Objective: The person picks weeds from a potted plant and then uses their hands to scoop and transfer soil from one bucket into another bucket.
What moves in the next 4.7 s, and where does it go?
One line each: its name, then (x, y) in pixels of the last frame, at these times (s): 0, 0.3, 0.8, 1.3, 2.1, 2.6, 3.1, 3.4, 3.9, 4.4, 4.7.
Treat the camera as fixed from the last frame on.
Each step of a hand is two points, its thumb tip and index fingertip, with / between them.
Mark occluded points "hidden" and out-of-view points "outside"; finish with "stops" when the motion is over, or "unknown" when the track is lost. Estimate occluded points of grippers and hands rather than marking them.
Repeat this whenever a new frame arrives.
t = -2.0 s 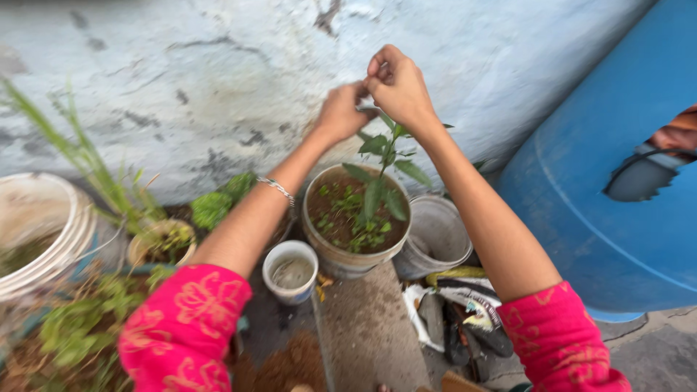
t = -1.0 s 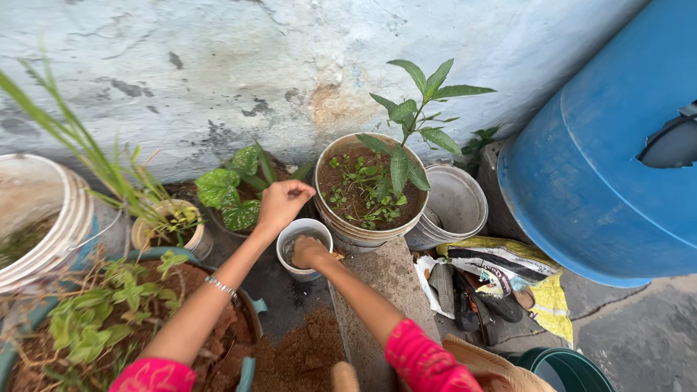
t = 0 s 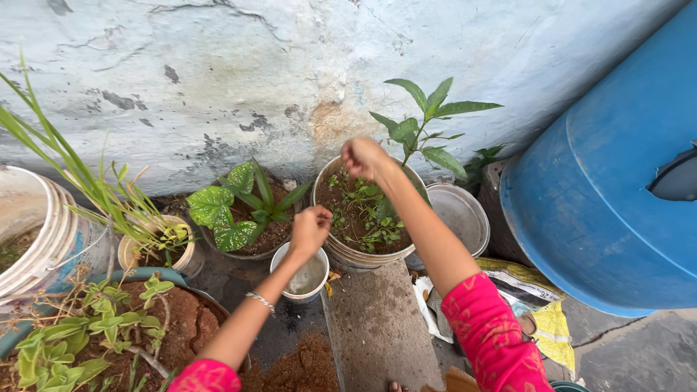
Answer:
right hand: (347, 150)/(347, 152) (342, 137)/(341, 144) (351, 121)/(349, 129) (369, 123)/(380, 121) (283, 267)/(290, 273) (368, 238)/(381, 243) (416, 160)/(415, 167) (411, 139)/(409, 146) (434, 136)/(429, 134) (385, 223)/(385, 225) (293, 280)/(292, 280)

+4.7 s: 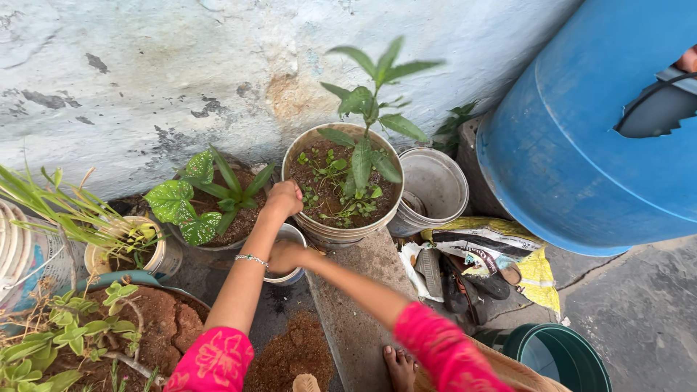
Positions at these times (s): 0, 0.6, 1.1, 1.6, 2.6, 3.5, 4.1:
empty white plastic bucket: (427, 189) (427, 189) (427, 189) (427, 189) (442, 170) (415, 255) (382, 277)
left hand: (297, 205)/(296, 198) (300, 206)/(296, 196) (302, 207)/(298, 197) (297, 209)/(293, 198) (298, 206)/(295, 198) (339, 222)/(342, 223) (336, 212)/(338, 211)
right hand: (268, 264)/(268, 264) (325, 220)/(334, 219) (382, 110)/(375, 112) (426, 100)/(418, 100) (455, 195)/(450, 204) (464, 234)/(466, 235) (420, 242)/(425, 240)

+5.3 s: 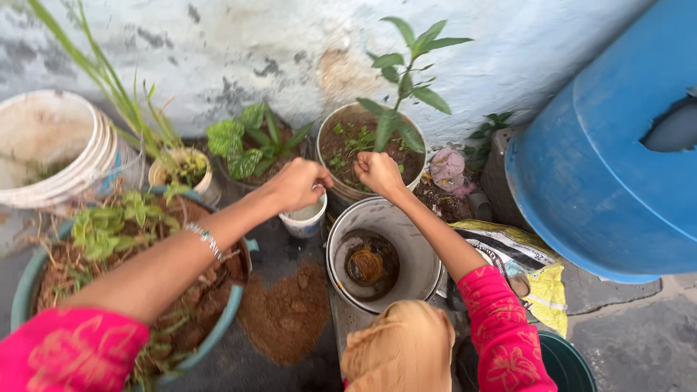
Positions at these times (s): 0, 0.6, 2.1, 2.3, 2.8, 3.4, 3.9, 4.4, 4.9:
loose brown soil: (288, 313) (288, 313) (288, 313) (288, 313) (288, 313) (288, 313) (297, 300) (291, 307) (285, 314)
left hand: (317, 190)/(328, 185) (262, 190)/(272, 185) (267, 245)/(276, 243) (282, 242)/(290, 240) (322, 218)/(328, 214) (273, 313)/(279, 299) (273, 309)/(266, 294) (274, 301)/(286, 291) (268, 299)/(285, 290)
right hand: (357, 166)/(370, 171) (340, 173)/(343, 175) (309, 324)/(319, 306) (292, 309)/(303, 294) (290, 295)/(301, 281) (304, 330)/(331, 302) (311, 318)/(330, 299) (305, 299)/(299, 291) (299, 302)/(291, 292)

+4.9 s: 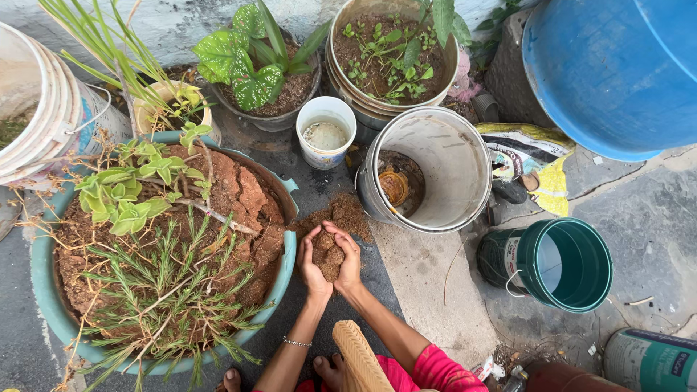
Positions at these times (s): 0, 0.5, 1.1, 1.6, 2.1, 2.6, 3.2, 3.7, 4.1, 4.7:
loose brown soil: (328, 253) (373, 238) (447, 177) (462, 165) (474, 147) (475, 162) (484, 170) (472, 161) (452, 162) (456, 163)
left hand: (305, 240)/(319, 228) (342, 214)/(357, 204) (448, 138)/(440, 140) (458, 144)/(447, 135) (464, 153)/(452, 131) (456, 160)/(449, 148) (462, 169)/(464, 156) (432, 150)/(437, 153) (428, 151)/(434, 157) (435, 158)/(442, 162)
right hand: (338, 239)/(328, 229) (382, 216)/(369, 203) (447, 136)/(442, 138) (455, 130)/(449, 132) (469, 131)/(462, 130) (469, 146)/(458, 147) (477, 155)/(468, 156) (466, 147)/(460, 147) (463, 145)/(455, 144) (482, 120)/(467, 137)

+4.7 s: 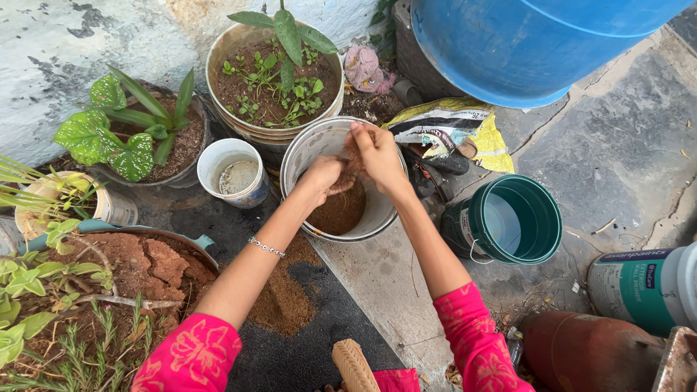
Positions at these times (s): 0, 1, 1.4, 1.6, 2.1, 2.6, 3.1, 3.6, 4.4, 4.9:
loose brown soil: (347, 172) (344, 184) (355, 170) (363, 164) (332, 198) stops
left hand: (345, 165)/(353, 167) (327, 173)/(333, 177) (326, 176)/(331, 179) (326, 174)/(330, 175) (317, 169)/(319, 160) (316, 170)/(326, 166) (331, 158)/(332, 153) (347, 150)/(347, 145) (327, 147)/(324, 160) (272, 218)/(278, 208)
right hand: (356, 122)/(350, 143) (342, 153)/(336, 158) (352, 145)/(347, 144) (354, 147)/(352, 142) (339, 145)/(339, 159) (324, 150)/(326, 164) (355, 138)/(349, 135) (372, 116)/(366, 119) (380, 118)/(373, 124) (318, 236)/(316, 225)

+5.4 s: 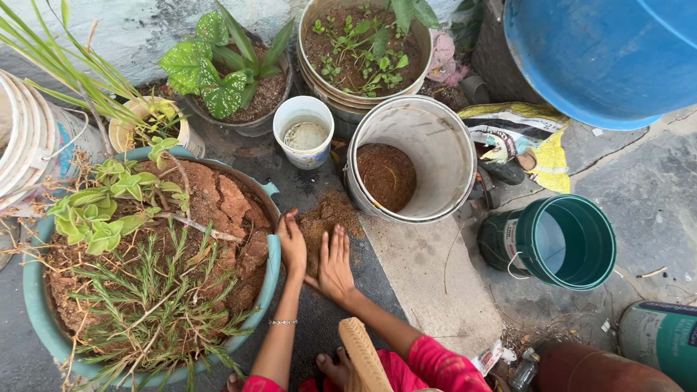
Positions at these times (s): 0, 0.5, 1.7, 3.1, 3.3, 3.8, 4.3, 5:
loose brown soil: (384, 176) (384, 176) (322, 231) (444, 159) (434, 157) (431, 166) (440, 137) (433, 124)
left hand: (292, 217)/(298, 211) (299, 232)/(297, 217) (294, 223)/(308, 210) (454, 155)/(461, 147) (444, 151)/(438, 149) (434, 156)/(428, 154) (452, 136)/(447, 123) (430, 127)/(429, 117)
right hand: (300, 276)/(330, 232) (326, 228)/(336, 194) (334, 210)/(320, 209) (459, 143)/(448, 132) (448, 134)/(435, 127) (435, 146)/(423, 146) (453, 104)/(443, 115) (445, 108)/(436, 108)

